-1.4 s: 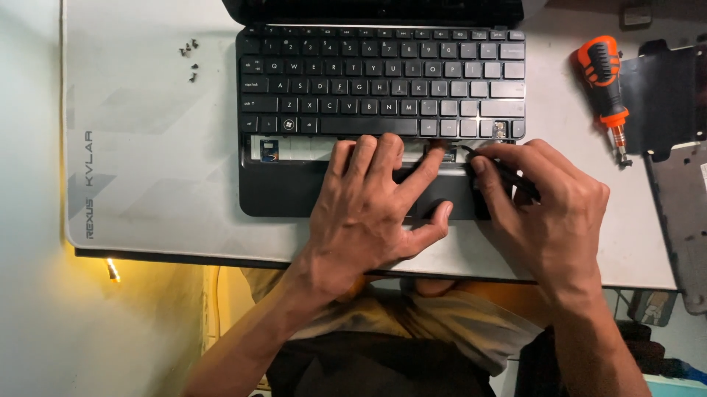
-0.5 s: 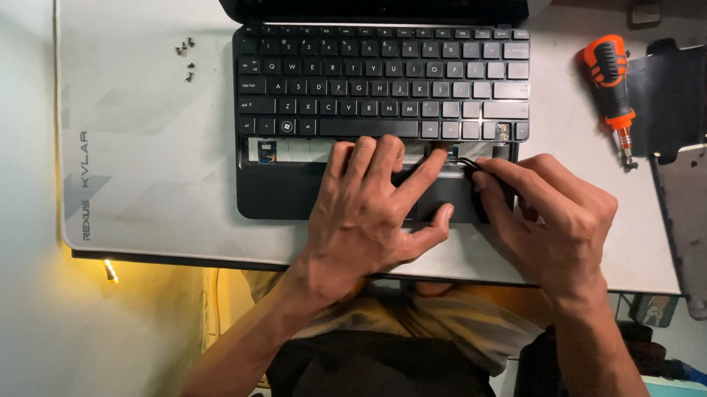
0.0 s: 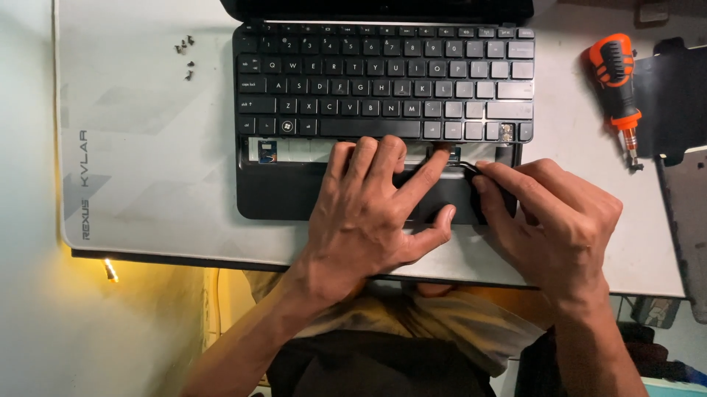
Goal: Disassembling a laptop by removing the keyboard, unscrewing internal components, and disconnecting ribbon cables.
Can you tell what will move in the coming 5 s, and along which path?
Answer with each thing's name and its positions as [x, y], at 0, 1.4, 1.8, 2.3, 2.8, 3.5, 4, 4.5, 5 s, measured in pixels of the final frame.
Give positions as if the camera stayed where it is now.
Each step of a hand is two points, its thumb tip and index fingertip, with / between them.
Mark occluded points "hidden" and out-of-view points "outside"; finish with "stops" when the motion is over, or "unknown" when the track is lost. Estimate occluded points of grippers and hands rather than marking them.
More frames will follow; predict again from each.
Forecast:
black laptop keyboard: [384, 84] [386, 80] [389, 77] [385, 78] [385, 82] [382, 81] [375, 118] [375, 113] [369, 122]
black curved tweezers: [495, 183] [500, 172] [523, 168] [533, 162] [546, 158] [553, 148] [570, 111] [531, 106] hidden
left hand: [450, 202]/[442, 144] [452, 204]/[443, 145] [454, 206]/[445, 145] [449, 204]/[442, 143] [446, 205]/[434, 144] [447, 205]/[436, 145] [361, 161]/[343, 91] [282, 129]/[224, 52] [246, 131]/[229, 98]
right hand: [486, 181]/[484, 163] [483, 175]/[480, 152] [497, 169]/[495, 154] [508, 163]/[508, 153] [525, 163]/[524, 154] [536, 163]/[537, 145] [569, 133]/[575, 119] [502, 170]/[528, 124] [494, 166]/[524, 120]

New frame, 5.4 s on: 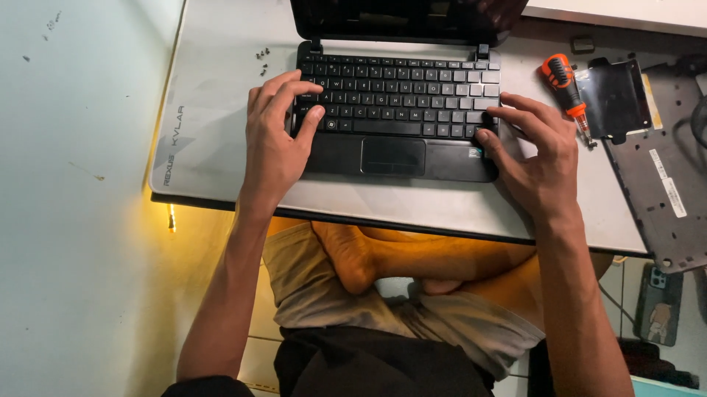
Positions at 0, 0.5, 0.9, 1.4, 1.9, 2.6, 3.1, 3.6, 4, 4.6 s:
black laptop keyboard: [397, 97] [398, 95] [398, 99] [391, 93] [406, 84] [420, 96] [444, 99] stops
black curved tweezers: hidden hidden hidden [541, 146] [541, 146] [541, 146] [541, 146] [541, 119] [563, 120] [550, 133]
left hand: [319, 112]/[318, 92] [317, 114]/[318, 89] [318, 120]/[319, 74] [384, 119]/[354, 66] [394, 126]/[369, 67] [392, 124]/[362, 59] [415, 135]/[410, 73] [481, 155]/[486, 91] [329, 82]/[311, 35] unknown
right hand: [478, 139]/[489, 112] [478, 142]/[485, 110] [456, 132]/[452, 76] [428, 135]/[450, 73] [403, 113]/[423, 58] [398, 115]/[423, 60] [484, 124]/[495, 83] [547, 129]/[548, 119] [568, 117]/[565, 108] [550, 130]/[549, 127]

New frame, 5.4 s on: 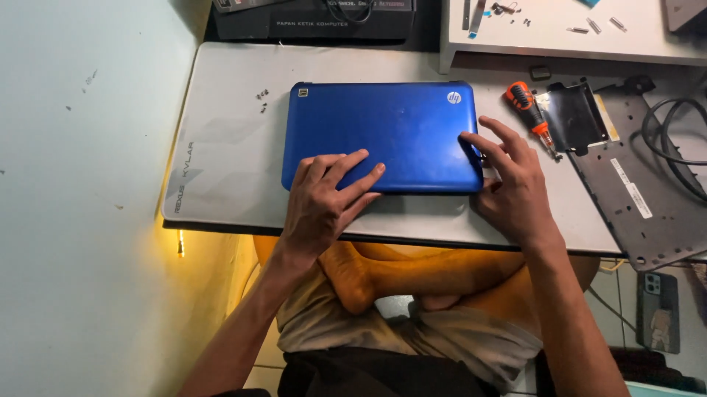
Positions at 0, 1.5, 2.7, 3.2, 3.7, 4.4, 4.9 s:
small blue and black laptop: [381, 138] [387, 139] [383, 147] [380, 152] [376, 152] stops
black curved tweezers: [484, 160] hidden [493, 117] [489, 118] [485, 124] [424, 86] [430, 93]
left hand: [379, 192]/[384, 167] [308, 72]/[308, 92] unknown
right hand: [495, 182]/[463, 130] [486, 96]/[488, 126] [460, 103]/[472, 110] [460, 105]/[471, 112] [457, 112]/[467, 118] [402, 85]/[407, 70] [410, 106]/[404, 98]

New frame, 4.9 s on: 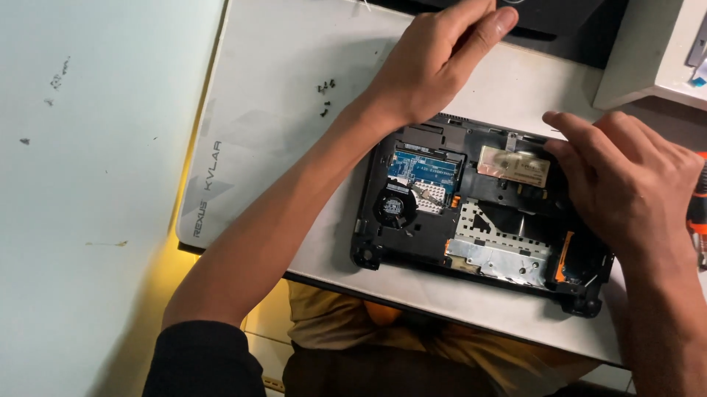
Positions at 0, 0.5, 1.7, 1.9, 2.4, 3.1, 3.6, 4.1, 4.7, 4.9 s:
black curved tweezers: [608, 133] [597, 132] [592, 155] [592, 153] [436, 52] [458, 82] [460, 102] [441, 98] stops
orange and black screwdriver: [698, 204] [698, 204] [698, 204] [698, 204] [684, 202] [667, 200] outside outside outside outside
shiny black hard drive caddy: outside outside outside outside outside outside outside outside [682, 209] [682, 209]
left hand: [505, 24]/[480, 53] [478, 18]/[475, 58] [565, 153]/[555, 143] [559, 127]/[550, 128] outside/[469, 2] [489, 82]/[478, 77] [509, 114]/[495, 109] [535, 159]/[522, 150] [532, 159]/[518, 151] [533, 159]/[516, 150]
right hand: [559, 130]/[557, 118] [585, 124]/[587, 106] [566, 145]/[572, 135] [566, 146]/[574, 120] [641, 114]/[640, 151] [639, 208]/[676, 196] outside outside outside outside

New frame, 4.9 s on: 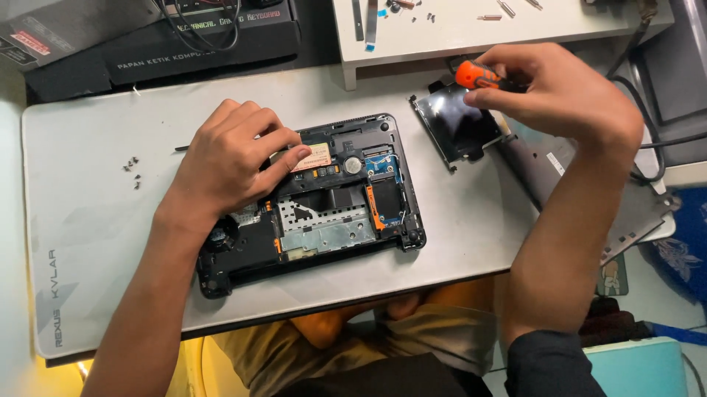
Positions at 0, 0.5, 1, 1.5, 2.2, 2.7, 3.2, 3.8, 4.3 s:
orange and black screwdriver: [497, 81] [542, 57] [460, 96] [428, 107] [369, 129] [408, 89] [406, 85] [407, 74] [420, 118]
shiny black hard drive caddy: [457, 121] [457, 121] [445, 147] [483, 179] [443, 169] stops
small wireless card: [461, 62] [461, 62] hidden hidden [352, 114] [374, 88] [369, 90] [376, 105] [381, 147]
left hand: [304, 146]/[292, 146] [376, 197]/[362, 186] [480, 221]/[465, 153] [465, 230]/[458, 187] [294, 118]/[285, 119] [271, 110]/[263, 110] [369, 175]/[361, 145] [385, 217]/[413, 172] [425, 260]/[447, 223]
right hand: [480, 102]/[483, 87] [528, 54]/[516, 49] [437, 92]/[470, 78] [458, 87]/[461, 89] [364, 119]/[363, 110] [385, 96]/[383, 79] [377, 101]/[379, 76] [390, 98]/[394, 91] [403, 159]/[386, 134]

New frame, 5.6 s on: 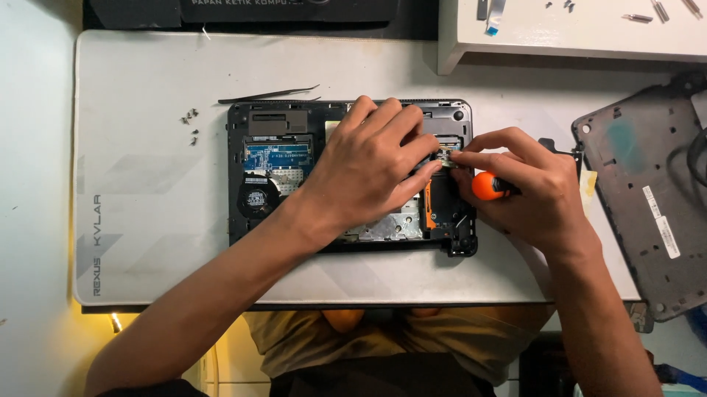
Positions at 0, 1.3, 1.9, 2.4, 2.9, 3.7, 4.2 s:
orange and black screwdriver: [492, 186] [491, 182] [486, 186] [491, 178] [487, 178] [489, 171] [498, 141]
small wireless card: [446, 157] [448, 156] [447, 154] [448, 153] [447, 151] [447, 142] [449, 143]
left hand: [433, 159]/[423, 148] [434, 155]/[424, 148] [430, 159]/[431, 140] [434, 162]/[435, 146] [434, 159]/[435, 140] [432, 149]/[428, 133] [432, 151]/[428, 135]
right hand: [464, 177]/[455, 159] [467, 181]/[456, 166] [468, 184]/[457, 167] [464, 182]/[459, 163] [464, 181]/[457, 161] [460, 161]/[462, 143] [456, 159]/[463, 91]

